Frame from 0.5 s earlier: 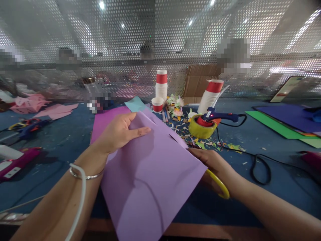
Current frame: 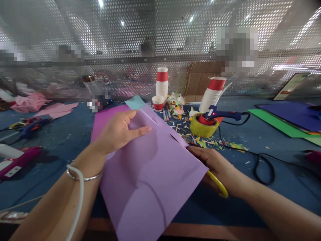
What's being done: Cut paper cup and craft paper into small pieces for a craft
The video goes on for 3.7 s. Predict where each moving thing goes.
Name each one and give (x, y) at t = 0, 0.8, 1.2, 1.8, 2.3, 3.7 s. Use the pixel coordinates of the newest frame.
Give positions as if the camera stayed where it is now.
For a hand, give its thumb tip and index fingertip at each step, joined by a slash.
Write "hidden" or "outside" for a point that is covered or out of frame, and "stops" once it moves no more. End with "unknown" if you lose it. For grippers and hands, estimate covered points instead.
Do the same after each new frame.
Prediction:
lavender paper sheet: (151, 174) (152, 175) (150, 176) (152, 175) (155, 181) (160, 182)
large yellow-handled scissors: (209, 173) (205, 167) (200, 165) (210, 182) (197, 166) (197, 161)
right hand: (185, 173)/(184, 170) (187, 167)/(184, 173) (190, 170)/(185, 170) (182, 182)/(177, 169) (182, 172)/(183, 170) (177, 174)/(173, 165)

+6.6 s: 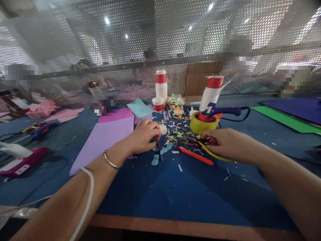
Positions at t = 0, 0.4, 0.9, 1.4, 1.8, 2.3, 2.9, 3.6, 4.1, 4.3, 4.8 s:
large yellow-handled scissors: (202, 145) (203, 146) hidden hidden hidden hidden hidden hidden (210, 153) stops
lavender paper strip: (155, 132) (150, 121) (176, 143) (186, 133) (187, 133) (184, 133) (190, 142) (189, 146) (190, 148) (193, 154) (188, 167)
left hand: (156, 142)/(158, 142) (153, 117)/(148, 118) (176, 130)/(167, 132) (185, 145)/(179, 143) (186, 148)/(181, 146) (193, 154)/(182, 151) (192, 162)/(187, 160) (193, 168)/(187, 171) (200, 175)/(188, 177) (203, 183)/(192, 188) (204, 169)/(199, 166)
right hand: (206, 143)/(202, 140) (208, 143)/(206, 139) (188, 150)/(178, 147) (185, 141)/(188, 146) (182, 144)/(188, 141) (184, 142)/(189, 133) (188, 135)/(194, 139) (188, 136)/(194, 143) (191, 131)/(193, 139) (193, 131)/(188, 134) (187, 142)/(194, 146)

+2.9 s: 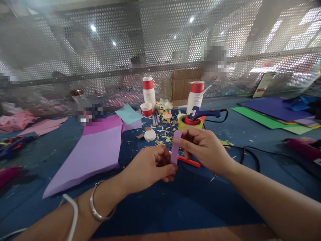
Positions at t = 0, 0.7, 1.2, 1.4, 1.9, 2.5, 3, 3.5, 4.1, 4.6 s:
lavender paper strip: (176, 148) (175, 152) (175, 155) (177, 161) (174, 175) (151, 149) (153, 148) (159, 152) (160, 153) (168, 160)
small dark metal snips: hidden hidden hidden hidden hidden (177, 147) (184, 147) (173, 146) (179, 136) (173, 141)
left hand: (179, 169)/(174, 166) (181, 174)/(176, 178) (185, 182)/(176, 185) (187, 191)/(178, 197) (189, 176)/(185, 172) (157, 137)/(161, 140) (156, 135)/(162, 140) (164, 137)/(172, 141) (166, 139)/(170, 142) (173, 148)/(172, 148)
right hand: (173, 142)/(179, 145) (173, 143)/(179, 149) (175, 138)/(178, 145) (177, 138)/(172, 141) (171, 149)/(179, 152) (184, 147)/(186, 149) (183, 144)/(185, 146) (172, 147)/(177, 151) (180, 129)/(181, 141) (169, 140)/(175, 152)

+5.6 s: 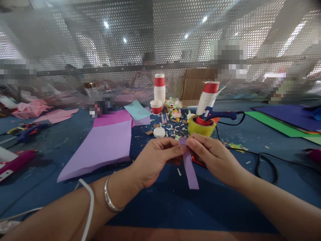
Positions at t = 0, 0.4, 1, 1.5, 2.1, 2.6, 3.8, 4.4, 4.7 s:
lavender paper strip: (189, 164) (172, 155) (171, 153) (177, 130) (164, 139) (160, 137) stops
small dark metal snips: (188, 139) (187, 139) (198, 137) (211, 128) (198, 138) (185, 139) (187, 140) (184, 139) (184, 138)
left hand: (191, 146)/(184, 152) (189, 145)/(183, 149) (185, 145)/(186, 149) (185, 138)/(194, 138) (187, 143)/(183, 145) (181, 138)/(179, 139) (184, 141)/(181, 146) (179, 138)/(178, 140) (183, 138)/(179, 143)
right hand: (186, 138)/(198, 155) (188, 136)/(195, 150) (185, 142)/(190, 146) (197, 132)/(201, 139) (185, 139)/(189, 146) (185, 140)/(186, 152) (186, 141)/(197, 157) (182, 141)/(185, 146) (183, 144)/(183, 145)

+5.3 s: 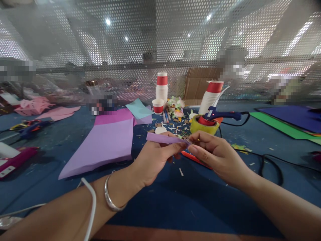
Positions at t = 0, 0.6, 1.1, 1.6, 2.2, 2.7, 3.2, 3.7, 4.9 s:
lavender paper strip: (167, 139) (173, 133) (173, 133) (171, 138) (173, 137) (176, 154) (177, 142) (175, 135) (183, 142)
small dark metal snips: (193, 141) (199, 140) (196, 143) (196, 142) (197, 147) (202, 140) (200, 133) (188, 138) (187, 146)
left hand: (189, 142)/(183, 148) (174, 127)/(172, 129) (177, 129)/(182, 130) (172, 132)/(180, 134) (174, 131)/(176, 130) (180, 154)/(181, 152) (180, 143)/(175, 144) (177, 135)/(171, 129) (184, 149)/(192, 136)
right hand: (185, 145)/(188, 148) (185, 143)/(191, 149) (184, 146)/(190, 153) (186, 143)/(191, 149) (184, 147)/(188, 154) (189, 142)/(192, 147) (196, 132)/(195, 141) (188, 139)/(189, 148) (185, 147)/(184, 157)

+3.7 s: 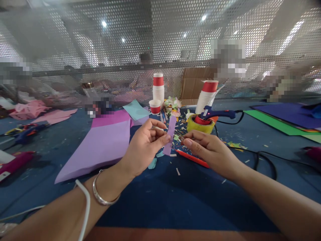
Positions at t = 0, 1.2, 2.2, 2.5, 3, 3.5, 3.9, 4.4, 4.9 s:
lavender paper strip: (170, 135) (178, 142) (177, 144) (165, 149) (155, 169) (172, 148) (174, 144) (177, 150) (177, 141)
small dark metal snips: (183, 139) (182, 146) (180, 146) (182, 149) (185, 144) (191, 147) (194, 143) (189, 145) (182, 142)
left hand: (172, 136)/(166, 129) (179, 149)/(186, 136) (178, 151)/(183, 137) (167, 155)/(174, 141) (161, 167)/(172, 154) (174, 146)/(169, 128) (177, 145)/(173, 128) (180, 150)/(175, 151) (178, 140)/(174, 142)
right hand: (182, 140)/(184, 148) (180, 147)/(180, 156) (180, 147)/(188, 159) (180, 148)/(192, 158) (182, 145)/(191, 155) (177, 151)/(186, 156) (179, 148)/(186, 152) (179, 147)/(185, 152) (180, 143)/(182, 148)

